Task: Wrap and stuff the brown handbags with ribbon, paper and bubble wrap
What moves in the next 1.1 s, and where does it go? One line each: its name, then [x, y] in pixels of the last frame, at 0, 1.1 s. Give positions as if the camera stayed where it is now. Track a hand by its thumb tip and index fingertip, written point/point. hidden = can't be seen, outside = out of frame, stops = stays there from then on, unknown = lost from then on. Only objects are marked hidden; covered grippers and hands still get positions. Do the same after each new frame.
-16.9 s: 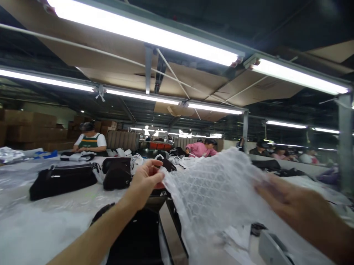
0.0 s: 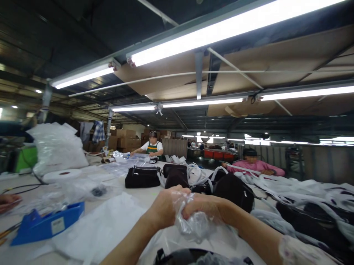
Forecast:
clear plastic bag: [194, 225] [176, 207]
left hand: [189, 213]/[189, 202] [177, 192]/[172, 165]
right hand: [184, 215]/[182, 213] [175, 178]/[173, 174]

